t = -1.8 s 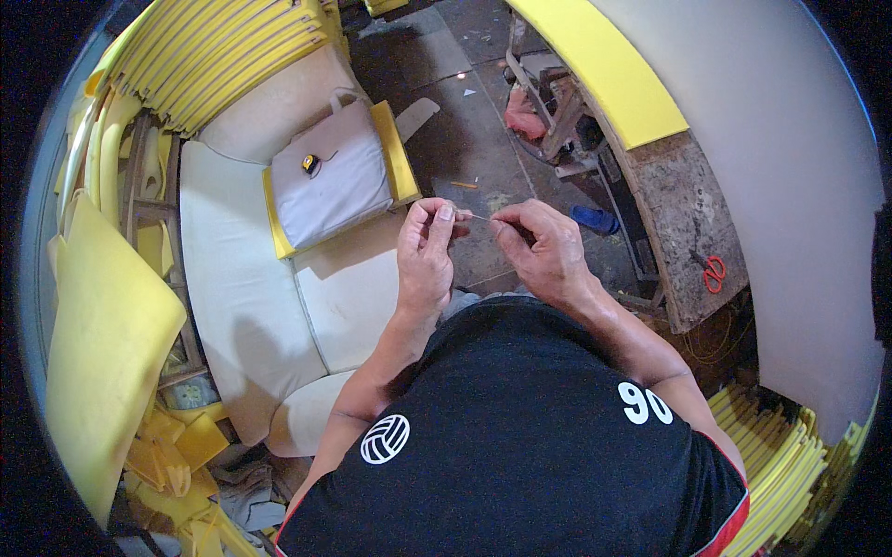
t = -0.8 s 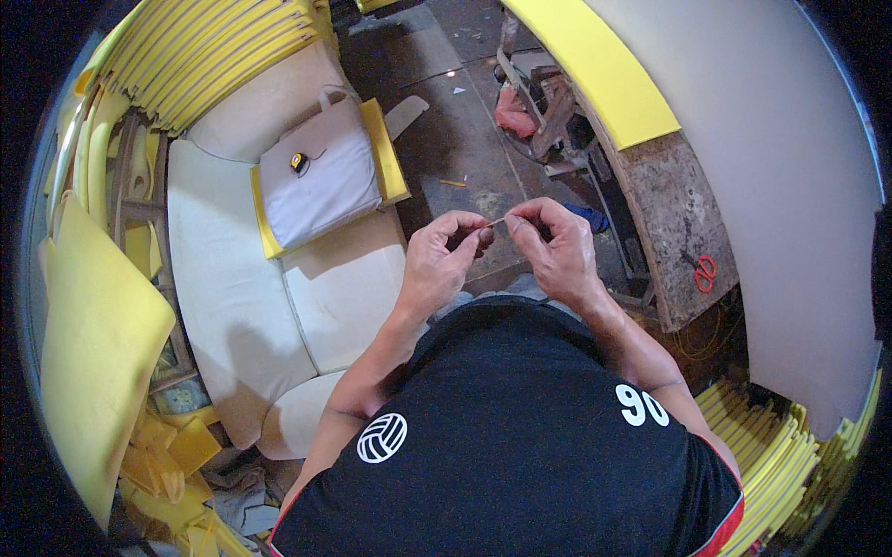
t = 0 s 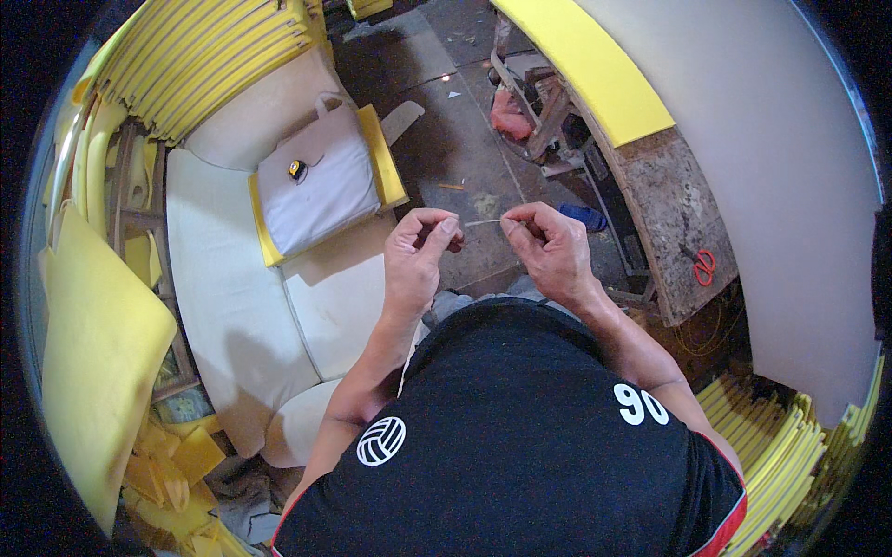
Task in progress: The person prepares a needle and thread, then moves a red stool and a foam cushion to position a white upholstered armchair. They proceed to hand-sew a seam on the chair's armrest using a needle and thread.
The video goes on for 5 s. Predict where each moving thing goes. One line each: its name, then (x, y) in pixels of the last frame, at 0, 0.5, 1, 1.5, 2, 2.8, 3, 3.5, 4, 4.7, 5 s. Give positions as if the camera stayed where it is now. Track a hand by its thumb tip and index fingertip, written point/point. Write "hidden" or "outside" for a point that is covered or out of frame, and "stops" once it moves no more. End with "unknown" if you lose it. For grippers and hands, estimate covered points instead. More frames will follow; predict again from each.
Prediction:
needle and thread: (479, 223) (485, 227) (527, 242) (598, 241) (623, 223) (656, 185) (669, 183) (657, 186) (648, 185) (668, 175) (634, 162)
orange-handled scissors: (700, 263) (700, 263) (700, 263) (700, 263) (700, 263) (677, 265) (673, 258) (670, 229) (665, 236) (693, 266) (693, 266)
left hand: (450, 223)/(455, 218) (481, 234)/(491, 222) (515, 247)/(522, 245) (586, 237)/(584, 238) (620, 221)/(616, 221) (658, 187)/(650, 186) (667, 181)/(663, 181) (654, 186)/(655, 185) (645, 179)/(640, 179) (670, 172)/(664, 173) (621, 53)/(618, 58)
right hand: (509, 227)/(512, 220) (503, 238)/(505, 228) (529, 267)/(531, 255) (602, 254)/(605, 241) (675, 267)/(678, 263) (665, 269)/(672, 270) (654, 261)/(662, 256) (647, 235)/(663, 232) (649, 238)/(653, 238) (661, 211)/(652, 205) (668, 238)/(653, 237)

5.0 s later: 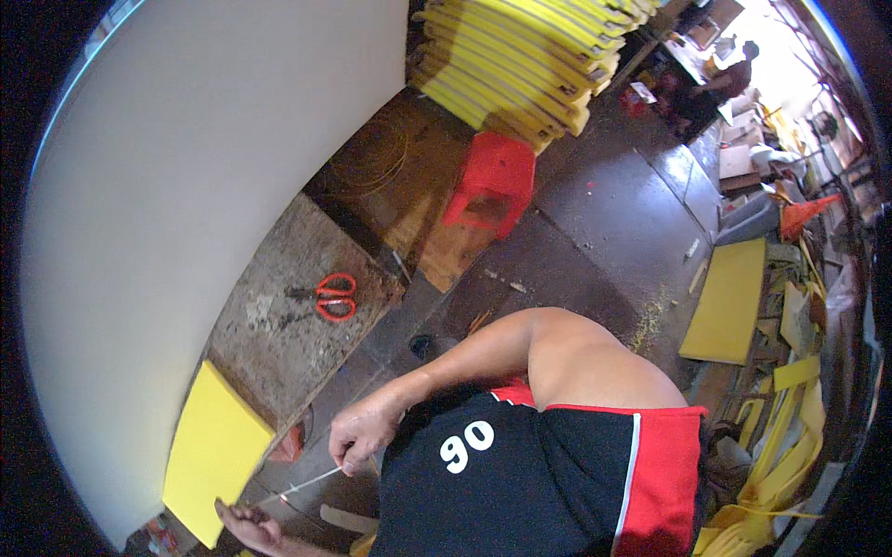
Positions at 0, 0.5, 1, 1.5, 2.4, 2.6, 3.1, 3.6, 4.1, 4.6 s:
needle and thread: (300, 486) (331, 449) (365, 447) (362, 494) (308, 556) outside (300, 554) outside outside outside
yellow foam-covered panel: (212, 448) (212, 448) (212, 448) (212, 448) (212, 448) (216, 465) (211, 469) (241, 533) outside outside
left hand: (217, 504)/(219, 499) (282, 485)/(279, 482) (281, 498)/(282, 497) outside (307, 556)/(311, 555) outside (298, 556)/(302, 554) outside outside outside
right hand: (351, 474)/(355, 471) (389, 399)/(381, 392) (426, 365)/(422, 356) (393, 385)/(393, 379) (212, 441)/(200, 423) (204, 412)/(191, 392) (200, 417)/(199, 406) (242, 494)/(236, 485) (247, 549)/(245, 545) (224, 554)/(223, 550)

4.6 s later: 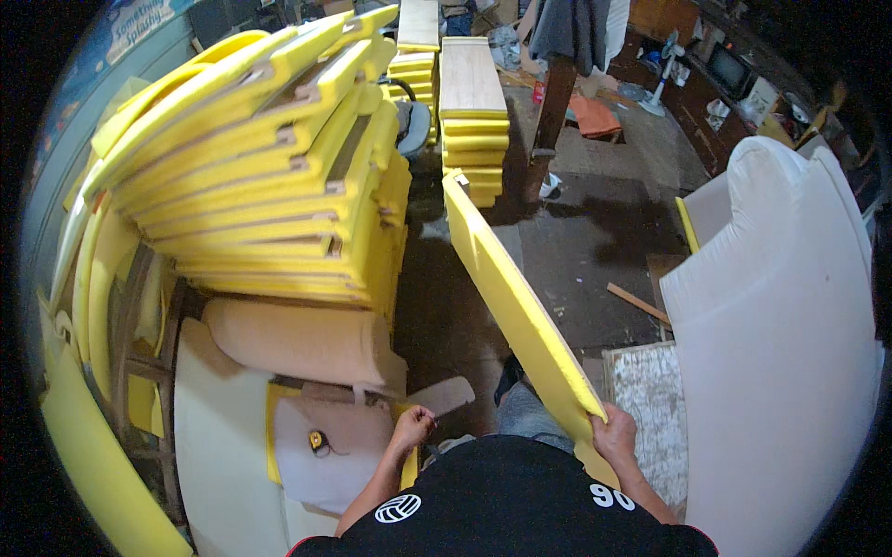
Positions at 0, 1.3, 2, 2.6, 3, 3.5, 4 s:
needle and thread: (432, 416) hidden hidden hidden (505, 201) (590, 188) (627, 211)
yellow foam-covered panel: (523, 313) outside (243, 59) (288, 34) hidden hidden hidden
left hand: (430, 416)/(432, 418) (426, 272)/(425, 275) (416, 282)/(415, 288) (421, 244)/(420, 248) (503, 198)/(500, 201) (587, 187)/(587, 188) (623, 198)/(626, 201)
right hand: (596, 415)/(597, 409) outside (225, 72)/(215, 70) (492, 187)/(489, 188) (542, 205)/(536, 192) (597, 207)/(595, 198) (624, 213)/(628, 212)

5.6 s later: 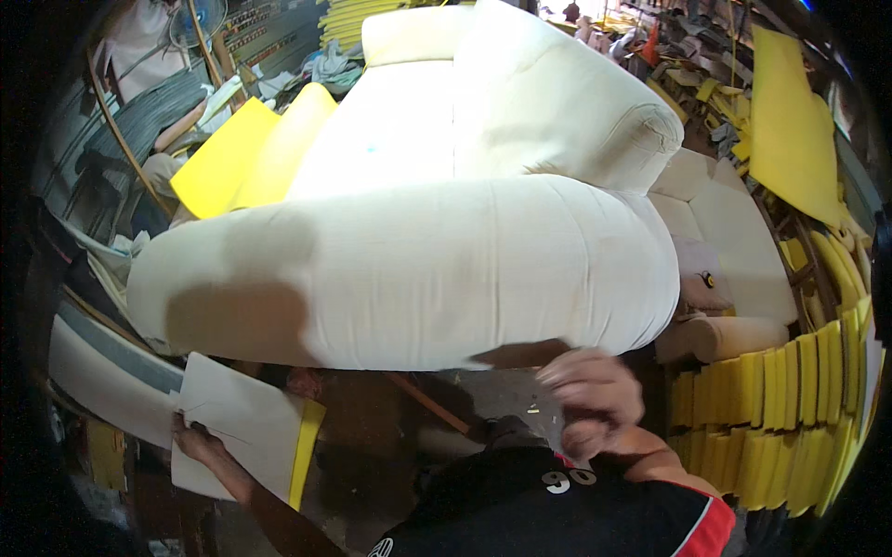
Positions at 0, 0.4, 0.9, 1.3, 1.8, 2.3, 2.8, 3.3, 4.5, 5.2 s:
needle and thread: hidden hidden hidden hidden hidden hidden (379, 392) (393, 497) (413, 415) (635, 384)
large white upholstered sofa: (446, 195) (419, 190) (431, 204) (455, 203) (467, 198) (511, 168) (501, 155) (517, 157) (326, 178) (326, 178)
left hand: (174, 418)/(174, 412) (109, 304)/(112, 306) (138, 290)/(146, 291) (151, 298)/(158, 297) (198, 295)/(205, 288) (334, 236)/(333, 228) (369, 400)/(371, 402) (394, 497)/(396, 499) (436, 434)/(434, 432) (629, 386)/(627, 386)
right hand: (564, 428)/(564, 387) (608, 332)/(627, 300) (612, 361)/(630, 330) (680, 317)/(691, 281) (724, 243)/(728, 214) (703, 180)/(714, 161) (557, 106)/(550, 97) (553, 90)/(547, 92) (543, 289)/(536, 265) (648, 384)/(642, 371)

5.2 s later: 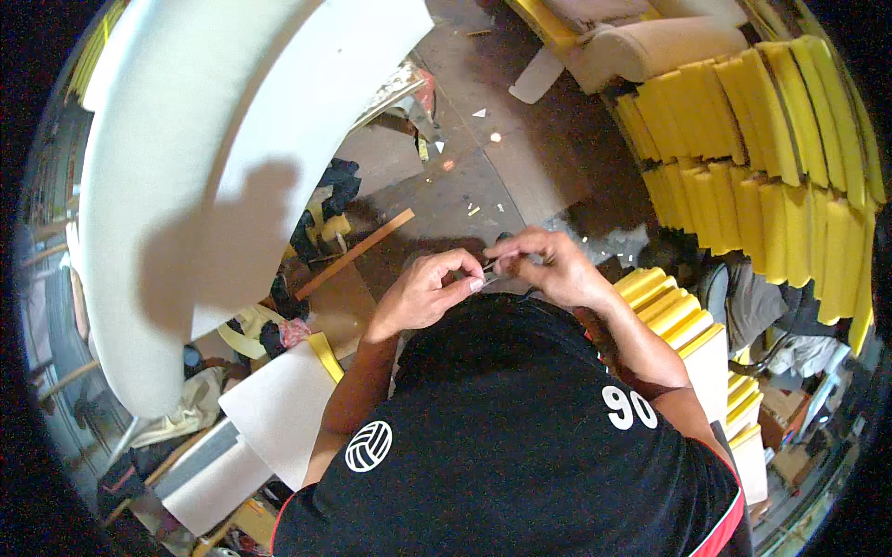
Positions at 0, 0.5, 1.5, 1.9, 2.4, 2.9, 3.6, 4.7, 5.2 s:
needle and thread: (488, 274) (549, 97) outside outside outside outside outside outside outside
left hand: (478, 284)/(477, 281) (493, 129)/(495, 132) (473, 30)/(469, 35) (466, 24)/(460, 28) outside outside outside outside outside
right hand: (514, 266)/(493, 249) (625, 68)/(611, 54) unknown

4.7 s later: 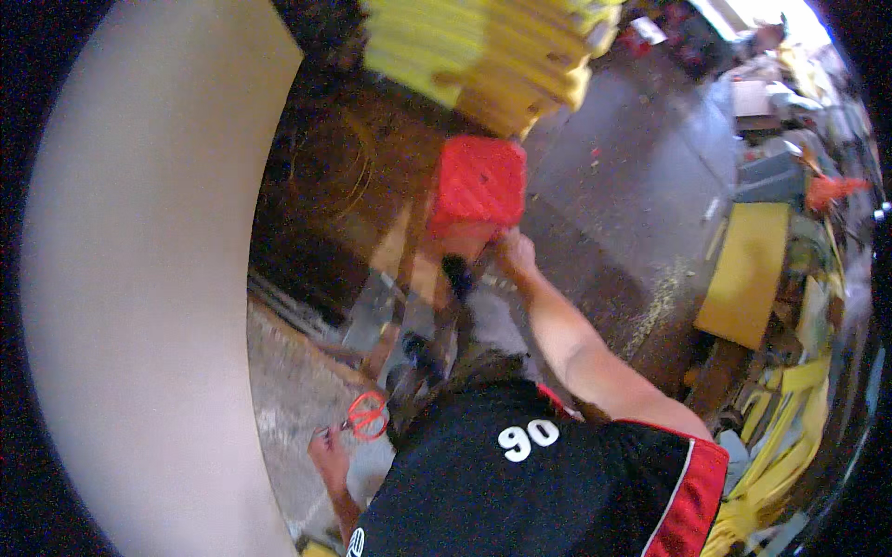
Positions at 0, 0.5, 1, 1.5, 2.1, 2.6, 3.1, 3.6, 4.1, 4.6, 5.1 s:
needle and thread: (443, 334) (437, 308) (454, 311) (466, 371) (516, 503) (483, 539) outside outside outside outside outside
orange-handled scissors: (358, 419) (414, 453) (438, 456) (441, 508) outside outside outside outside outside outside outside
red plastic stool: (478, 185) (478, 186) (485, 193) (491, 218) (462, 333) (403, 480) (372, 546) outside (326, 556) (286, 555) (258, 521)
left hand: (332, 428)/(331, 433) (391, 473)/(397, 479) (415, 481)/(431, 491) (433, 533)/(437, 530) outside outside outside outside outside outside outside
right hand: (496, 246)/(499, 241) (474, 195)/(476, 189) (481, 203)/(482, 195) (490, 225)/(494, 213) (472, 363)/(459, 356) (421, 503)/(410, 505) outside outside outside outside (257, 542)/(252, 536)

